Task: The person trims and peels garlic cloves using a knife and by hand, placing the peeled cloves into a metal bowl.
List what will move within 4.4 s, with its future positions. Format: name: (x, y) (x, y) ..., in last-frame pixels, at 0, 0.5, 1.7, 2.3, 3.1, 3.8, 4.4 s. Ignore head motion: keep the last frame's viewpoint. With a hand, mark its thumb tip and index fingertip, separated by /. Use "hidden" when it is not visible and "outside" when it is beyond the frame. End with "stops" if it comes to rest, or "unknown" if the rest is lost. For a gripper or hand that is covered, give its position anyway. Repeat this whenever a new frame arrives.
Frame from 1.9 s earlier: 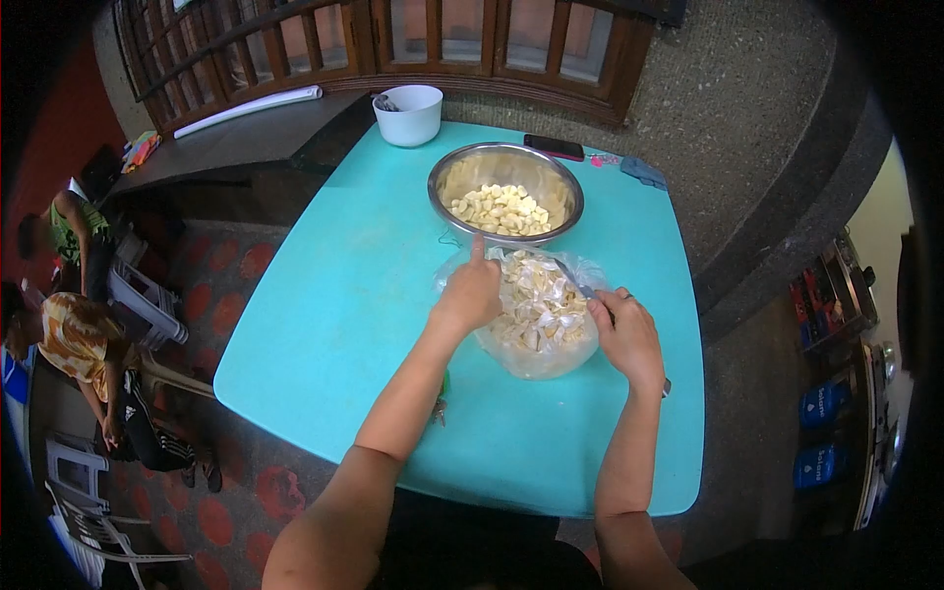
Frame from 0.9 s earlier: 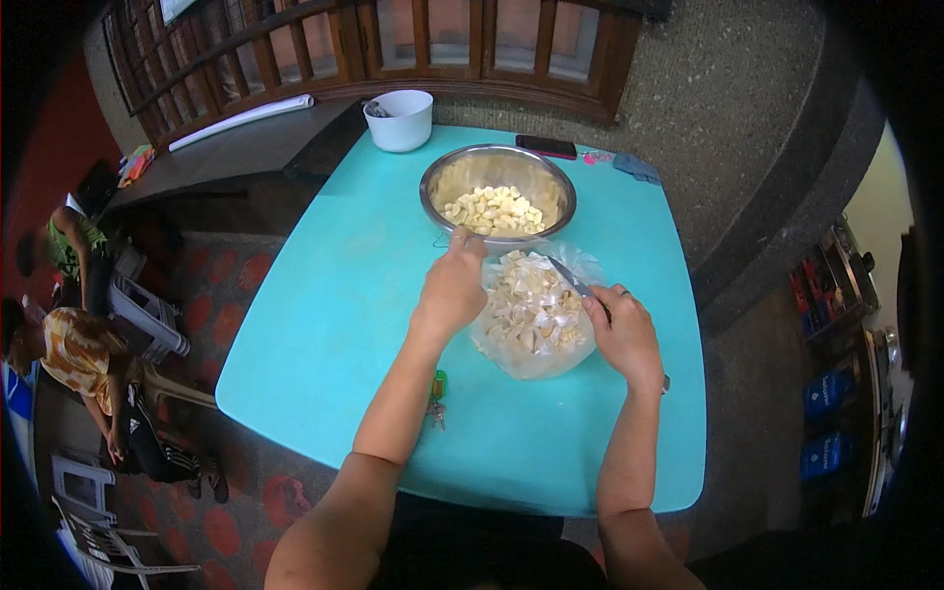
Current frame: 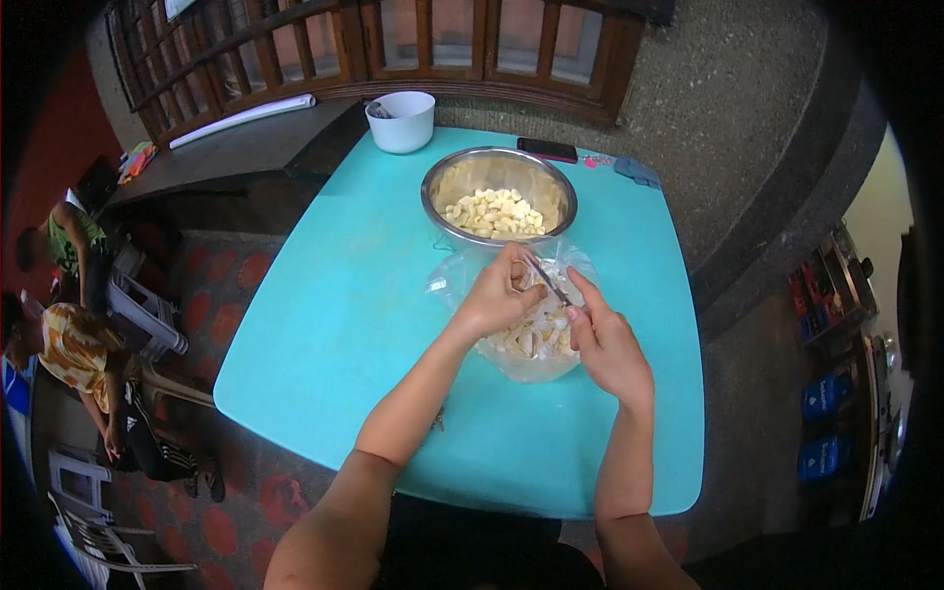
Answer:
garlic clove: (524, 276) (546, 282) (549, 270) (532, 271) (536, 269) (538, 262) (544, 268)
right hand: (571, 313)/(574, 277) (565, 295)/(565, 278) (575, 284)/(567, 283) (583, 305)/(577, 289) (563, 297)/(547, 272) (576, 297)/(565, 272) (566, 294)/(555, 270)

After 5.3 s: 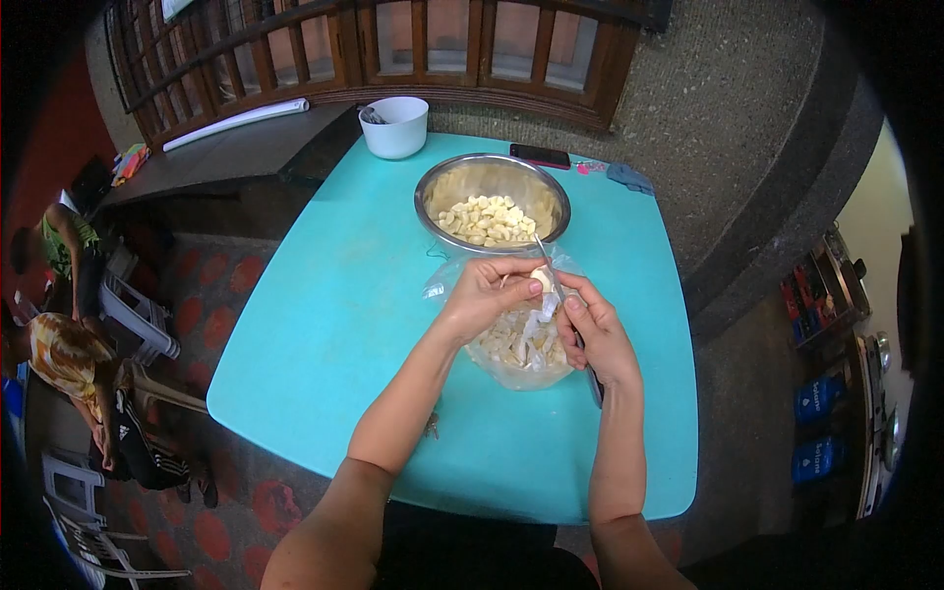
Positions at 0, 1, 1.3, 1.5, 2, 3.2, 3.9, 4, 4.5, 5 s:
garlic clove: (541, 279) (537, 279) (541, 274) (534, 275) (512, 264) hidden hidden hidden hidden hidden
left hand: (541, 286)/(545, 266) (538, 289)/(539, 273) (537, 284)/(541, 261) (535, 282)/(538, 264) (514, 264)/(519, 249) (497, 343)/(505, 343) (501, 349)/(497, 342) (503, 352)/(497, 344) (504, 347)/(505, 340) (524, 323)/(526, 308)
right hand: (568, 297)/(552, 278) (561, 297)/(549, 284) (566, 292)/(553, 279) (567, 294)/(553, 281) (566, 305)/(552, 293) (581, 308)/(574, 317) (582, 307)/(575, 308) (581, 308)/(574, 311) (585, 308)/(578, 311) (577, 305)/(569, 293)

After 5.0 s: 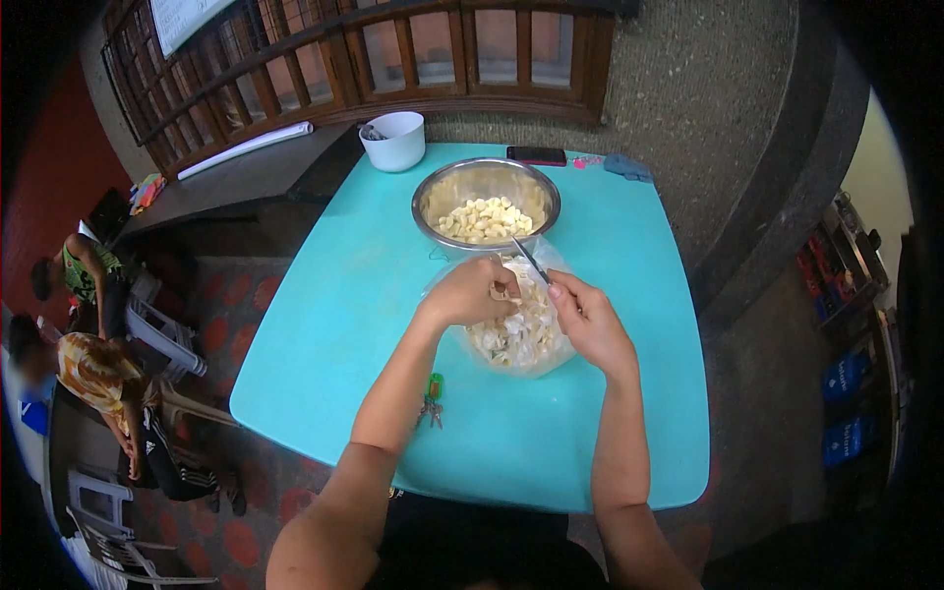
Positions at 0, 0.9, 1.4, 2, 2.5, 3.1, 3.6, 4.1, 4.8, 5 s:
black-handled knife: (549, 282) (535, 293) (527, 286) (536, 285) (539, 295) (537, 293) (560, 277) (556, 292) stops
garlic clove: (504, 292) (514, 267) (509, 265) (515, 263) (516, 264) (517, 272) (490, 253) hidden hidden hidden
left hand: (510, 311)/(512, 297) (511, 271)/(515, 257) (508, 267)/(507, 259) (501, 262)/(513, 253) (509, 265)/(513, 258) (510, 270)/(519, 262) (478, 250)/(492, 243) (481, 237)/(484, 233) (505, 341)/(510, 331) (505, 337)/(508, 330)
right hand: (554, 288)/(550, 278) (537, 286)/(520, 268) (529, 289)/(521, 261) (541, 279)/(527, 269) (539, 282)/(529, 270) (537, 286)/(525, 272) (558, 279)/(553, 263) (562, 300)/(561, 269) stops

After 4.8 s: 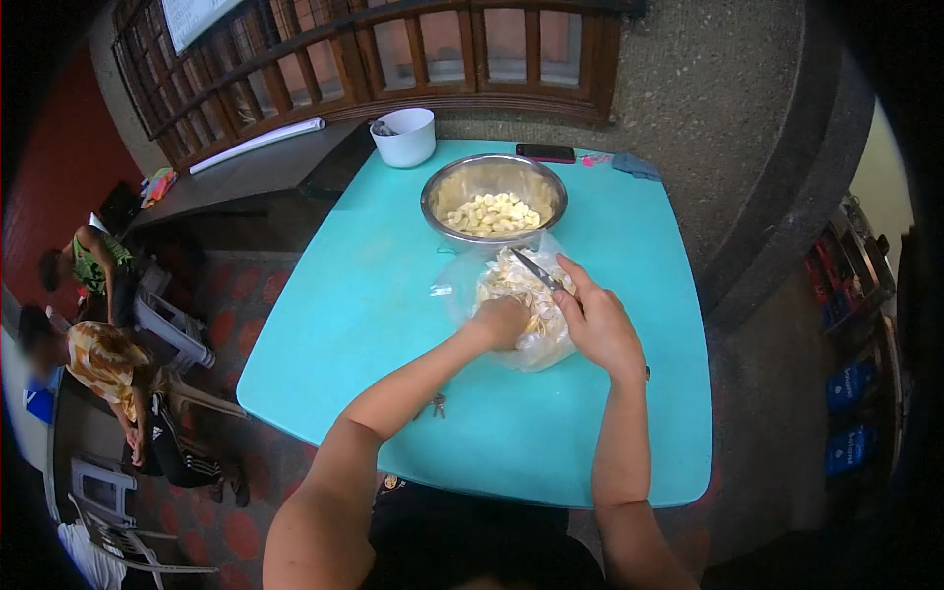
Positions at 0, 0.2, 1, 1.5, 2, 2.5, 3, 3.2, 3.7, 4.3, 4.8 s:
black-handled knife: (555, 286) (553, 288) (552, 286) (551, 284) (543, 282) (525, 277) (521, 276) (522, 275) (522, 274) (537, 282) (536, 279)
garlic clove: hidden hidden hidden hidden (511, 272) (506, 256) (510, 251) (513, 251) (508, 258) (522, 251) (507, 238)
left hand: (509, 333)/(514, 323) (509, 329)/(512, 323) (503, 330)/(504, 325) (506, 323)/(504, 315) (513, 276)/(517, 272) (503, 259)/(512, 248) (510, 254)/(518, 241) (510, 255)/(517, 242) (507, 255)/(506, 250) (514, 254)/(516, 241) (505, 240)/(509, 229)
right hand: (561, 294)/(564, 263) (558, 295)/(563, 263) (557, 294)/(560, 265) (556, 294)/(559, 266) (547, 288)/(543, 268) (527, 283)/(520, 256) (526, 286)/(523, 250) (527, 284)/(524, 249) (523, 280)/(518, 251) (542, 260)/(529, 255) (541, 262)/(532, 254)

